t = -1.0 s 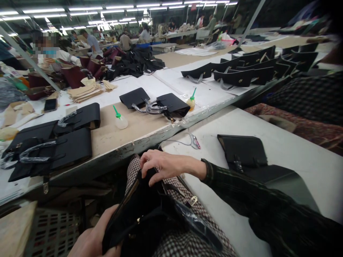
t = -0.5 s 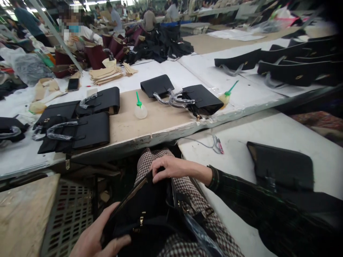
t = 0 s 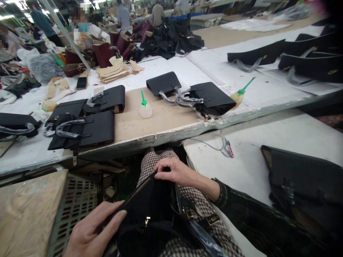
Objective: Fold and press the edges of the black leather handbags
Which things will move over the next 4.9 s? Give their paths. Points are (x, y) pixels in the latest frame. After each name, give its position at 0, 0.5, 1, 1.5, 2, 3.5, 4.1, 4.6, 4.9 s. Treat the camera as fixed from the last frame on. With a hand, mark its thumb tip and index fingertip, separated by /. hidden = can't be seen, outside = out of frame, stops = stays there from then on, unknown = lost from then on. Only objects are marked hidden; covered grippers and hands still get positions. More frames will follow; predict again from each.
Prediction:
black leather handbag: (153, 221) (152, 219) (158, 213) (161, 207) (162, 206) (172, 229) (172, 215) stops
left hand: (120, 221)/(124, 209) (126, 202)/(126, 201) (142, 189)/(138, 198) (154, 178)/(151, 184) (156, 180)/(151, 186) (150, 203)/(163, 185) (163, 190)/(158, 193) stops
right hand: (156, 177)/(161, 178) (157, 175)/(162, 177) (159, 176)/(164, 177) (164, 176)/(170, 177) (167, 172)/(169, 174) (204, 206)/(190, 189) (198, 203)/(195, 188) (199, 199)/(195, 193) (199, 200)/(194, 196)

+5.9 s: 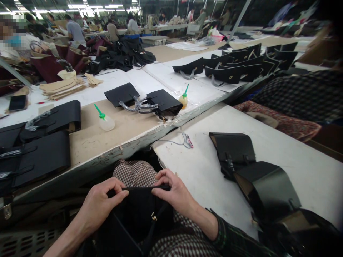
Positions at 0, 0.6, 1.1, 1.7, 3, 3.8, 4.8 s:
black leather handbag: (138, 220) (135, 224) (133, 227) (136, 232) (144, 229) (147, 230) (155, 224)
left hand: (127, 190)/(119, 199) (127, 191)/(120, 199) (122, 195)/(109, 204) (126, 194)/(115, 203) (126, 196)/(126, 201) (124, 196)/(123, 205) (126, 187)/(126, 197)
right hand: (155, 191)/(157, 180) (136, 197)/(146, 198) (139, 198)/(147, 201) (132, 206)/(137, 205) (130, 196)/(129, 195) (136, 191)/(141, 196) (131, 201)/(130, 197)

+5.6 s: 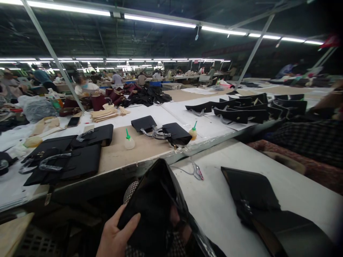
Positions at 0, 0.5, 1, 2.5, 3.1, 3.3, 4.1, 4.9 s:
black leather handbag: (155, 207) (145, 226) (127, 236) (132, 232) (134, 228) (136, 224) (137, 213) (140, 216)
left hand: (138, 213)/(137, 208) (128, 231)/(127, 230) (110, 222)/(112, 223) (117, 217)/(116, 220) (125, 203)/(126, 205) (131, 196)/(131, 203) (135, 192)/(135, 197) (140, 188)/(138, 195)

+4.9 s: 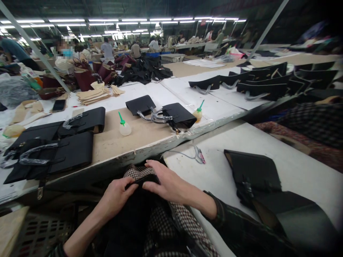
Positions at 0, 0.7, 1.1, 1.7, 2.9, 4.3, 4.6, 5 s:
black leather handbag: (139, 218) (149, 241) (151, 223) (149, 221) (156, 212) (145, 218) (148, 222) (148, 220)
left hand: (138, 183)/(137, 190) (118, 224)/(126, 218) (139, 205)/(145, 196) (147, 207)/(150, 207) (148, 187)/(140, 195) (133, 192)/(124, 199) (133, 193)/(125, 195) (127, 207)/(130, 204)
right hand: (146, 190)/(146, 171) (185, 230)/(182, 223) (166, 213)/(164, 198) (156, 214)/(155, 211) (171, 195)/(168, 196) (150, 197)/(154, 204) (137, 202)/(142, 202) (148, 193)/(145, 195)

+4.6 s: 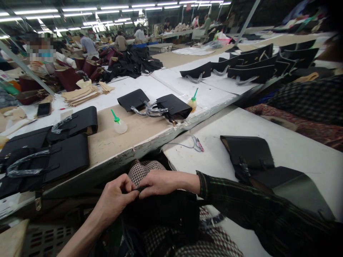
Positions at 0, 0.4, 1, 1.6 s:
black leather handbag: (155, 216) (155, 215) (163, 213) (164, 219)
left hand: (137, 191)/(129, 193) (132, 206)/(135, 202) (146, 188)/(144, 198) (146, 193)/(144, 196)
right hand: (142, 199)/(147, 198) (153, 188)/(150, 190) (151, 189)/(147, 190) (151, 191)/(152, 192)

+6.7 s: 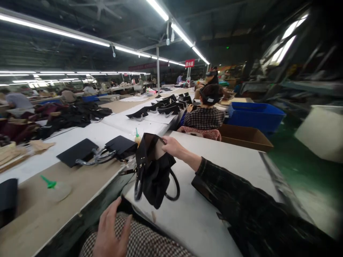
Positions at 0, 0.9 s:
black leather handbag: (154, 170) outside
right hand: (164, 149)/(159, 144) (132, 217)/(117, 217)

